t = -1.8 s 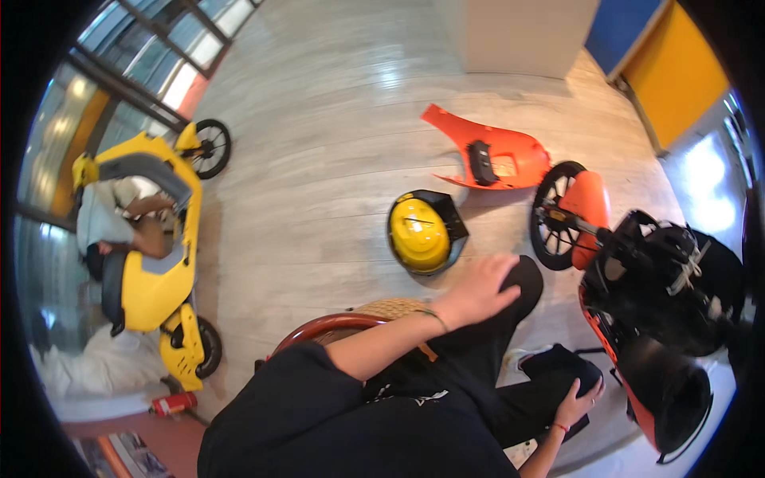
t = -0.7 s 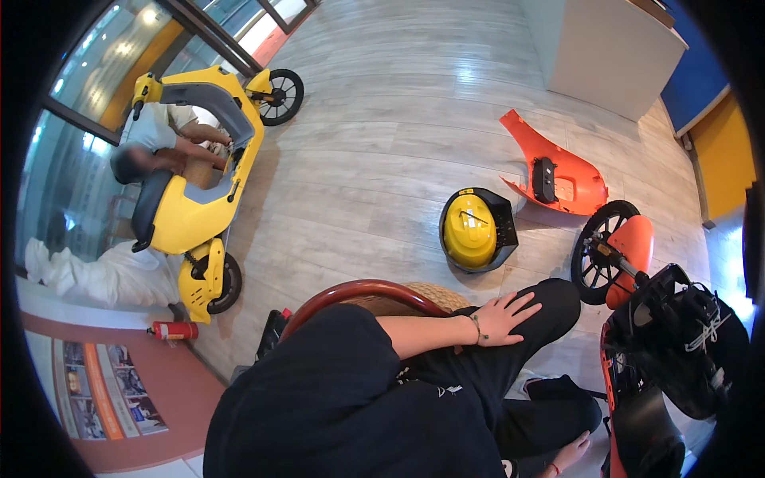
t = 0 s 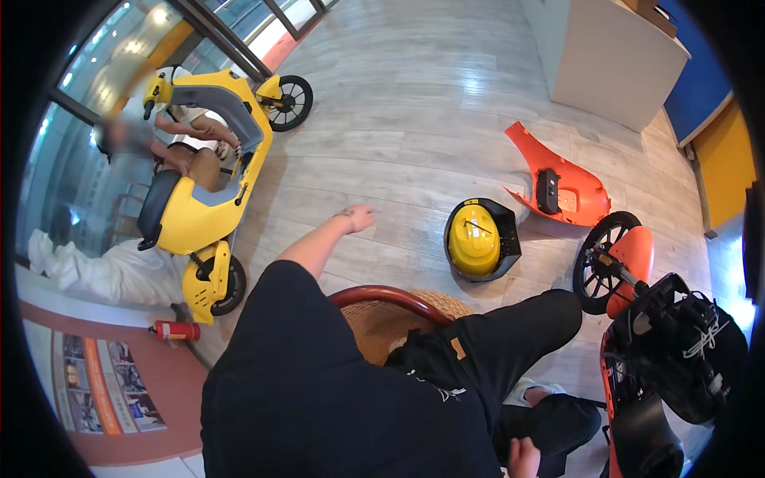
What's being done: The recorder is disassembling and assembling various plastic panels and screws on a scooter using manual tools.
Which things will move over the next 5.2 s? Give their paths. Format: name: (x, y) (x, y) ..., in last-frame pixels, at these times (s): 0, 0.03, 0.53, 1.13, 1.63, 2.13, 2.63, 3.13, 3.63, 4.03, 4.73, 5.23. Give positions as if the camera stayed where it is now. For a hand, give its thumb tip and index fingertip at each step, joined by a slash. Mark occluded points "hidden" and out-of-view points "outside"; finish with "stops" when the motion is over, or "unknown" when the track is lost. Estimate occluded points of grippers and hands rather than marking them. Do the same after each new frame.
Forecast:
black L-shaped socket screwdriver: hidden hidden hidden hidden hidden hidden hidden hidden (441, 227) (441, 227) (483, 435) (472, 461)
left hand: (384, 221)/(381, 212) (373, 224)/(369, 216) (286, 289)/(280, 284) (289, 339)/(287, 342) (298, 293)/(299, 293) (418, 253)/(422, 251) (395, 319)/(405, 301) (394, 313)/(402, 297) (410, 279)/(404, 276) (441, 219)/(429, 190) (504, 434)/(507, 420) (492, 442)/(507, 433)
right hand: (514, 444)/(515, 452) (522, 439)/(521, 448) (541, 405)/(539, 405) (539, 397)/(538, 394) (523, 409)/(523, 407) (538, 428)/(547, 422) (543, 438)/(573, 437) (543, 449)/(564, 454) (545, 465)/(561, 475) (546, 447)/(569, 450) (518, 436)/(539, 423) (505, 466)/(513, 462)

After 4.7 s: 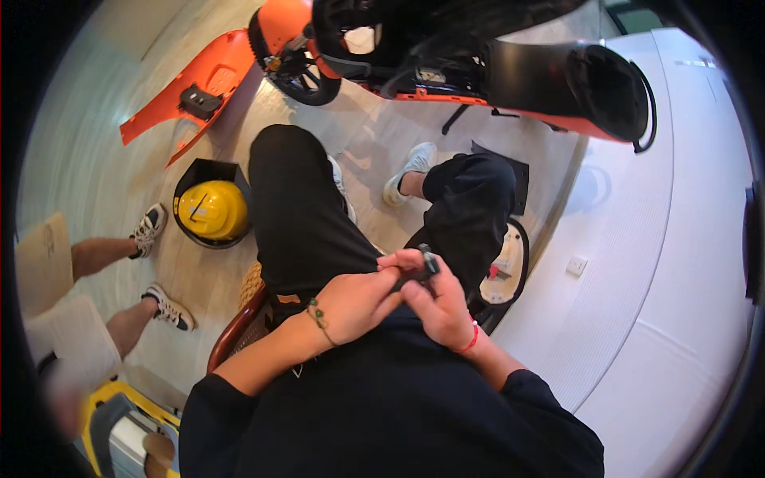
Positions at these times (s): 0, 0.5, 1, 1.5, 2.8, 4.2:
black L-shaped socket screwdriver: (428, 263) (456, 282) (496, 210) (454, 154) (453, 170) (456, 179)
small silver screw: hidden hidden hidden hidden (302, 99) (352, 143)
left hand: (400, 296)/(384, 285) (411, 307)/(408, 282) (391, 200)/(386, 199) (349, 175)/(348, 176) (282, 95)/(309, 82) (346, 165)/(332, 130)
right hand: (406, 289)/(403, 252) (455, 297)/(454, 284) (512, 223)/(516, 218) (504, 190)/(506, 186) (458, 169)/(457, 164) (455, 177)/(453, 172)

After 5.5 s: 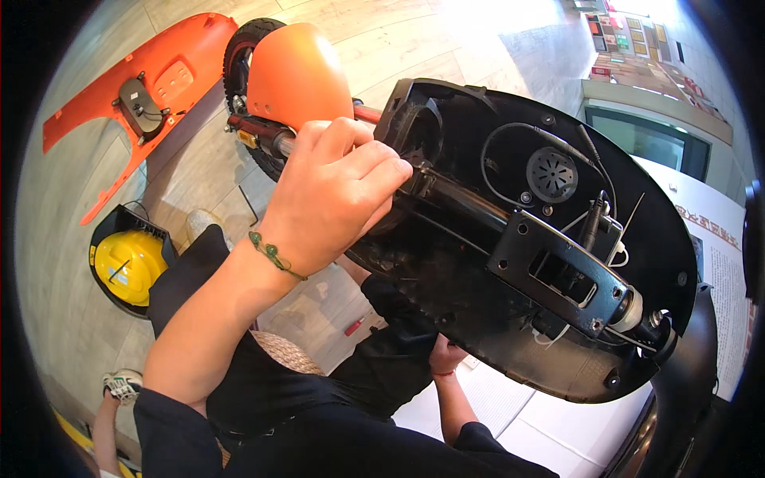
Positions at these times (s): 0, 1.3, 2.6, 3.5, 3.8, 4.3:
small silver screw: hidden hidden hidden (401, 174) (402, 173) (385, 167)
left hand: (382, 190)/(401, 174) (381, 184)/(399, 171) (385, 183)/(405, 167) (394, 178)/(396, 164) (394, 179)/(397, 165) (372, 179)/(375, 159)

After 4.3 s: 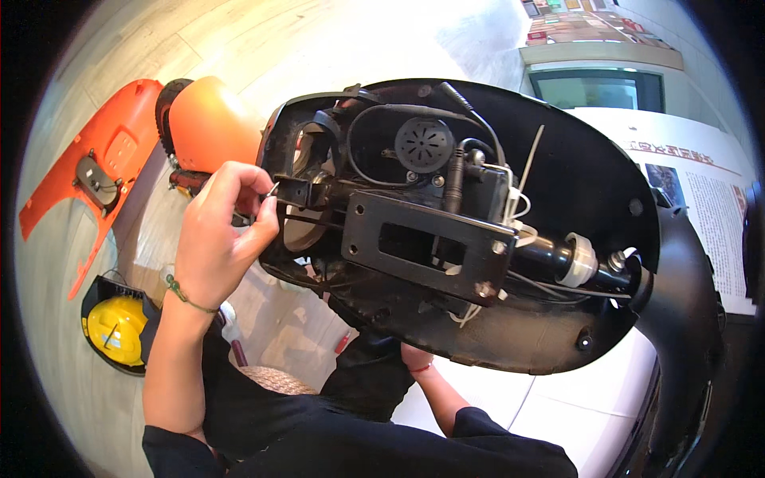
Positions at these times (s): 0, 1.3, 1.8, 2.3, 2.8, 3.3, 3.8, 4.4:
black L-shaped socket screwdriver: hidden (440, 393) (423, 426) (358, 388) (328, 353) (363, 302) (380, 325) (441, 410)
left hand: (266, 203)/(260, 186) (303, 346)/(302, 339) (428, 410)/(432, 407) (392, 388)/(397, 380) (384, 363)/(388, 359) (406, 370)/(406, 369) (396, 360)/(406, 353) (414, 425)/(415, 409)

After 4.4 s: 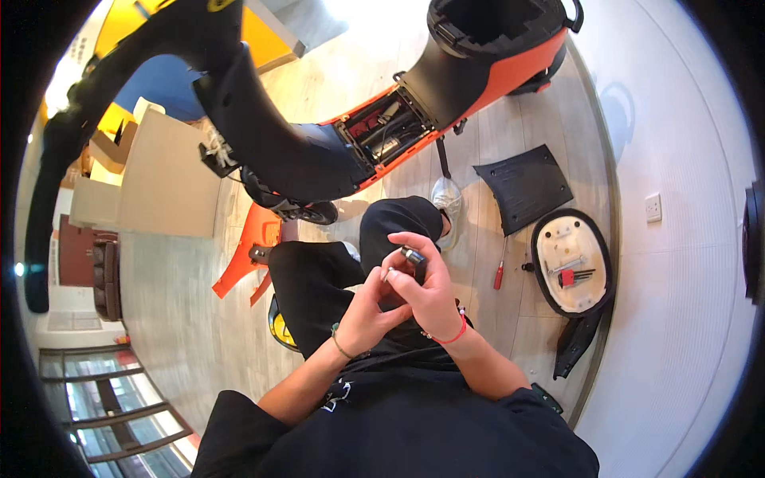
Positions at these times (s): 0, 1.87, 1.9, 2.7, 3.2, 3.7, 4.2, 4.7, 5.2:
black L-shaped socket screwdriver: (417, 265) (220, 223) (223, 223) (242, 206) (241, 204) (242, 203) (233, 205) stops
small silver screw: (388, 272) (249, 205) (251, 205) (268, 178) (258, 179) (247, 179) (240, 180) (227, 186) hidden
left hand: (418, 303)/(405, 276) (220, 217)/(225, 213) (223, 218)/(228, 214) (245, 201)/(245, 194) (245, 197)/(244, 191) (246, 196)/(244, 190) (238, 197)/(237, 192) (227, 197)/(227, 191) (232, 198)/(230, 193)
right hand: (394, 273)/(393, 238) (250, 208)/(249, 200) (252, 209)/(250, 201) (268, 175)/(267, 176) (276, 175)/(270, 179) (274, 184)/(274, 186) (268, 188)/(266, 182) (272, 179)/(275, 173) (271, 175)/(274, 171)

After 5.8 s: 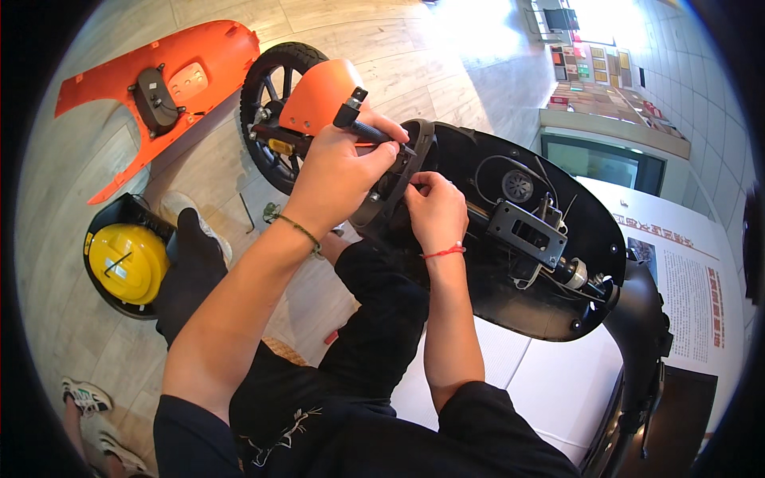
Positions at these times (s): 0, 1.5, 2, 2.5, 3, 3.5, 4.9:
black L-shaped socket screwdriver: (369, 133) (377, 131) (401, 158) (407, 161) (394, 163) stops
left hand: (392, 147)/(399, 144) (396, 148)/(404, 143) (413, 170)/(414, 166) (417, 174)/(418, 170) (409, 175)/(412, 169) stops
right hand: (411, 185)/(416, 184) (419, 190)/(423, 183) stops

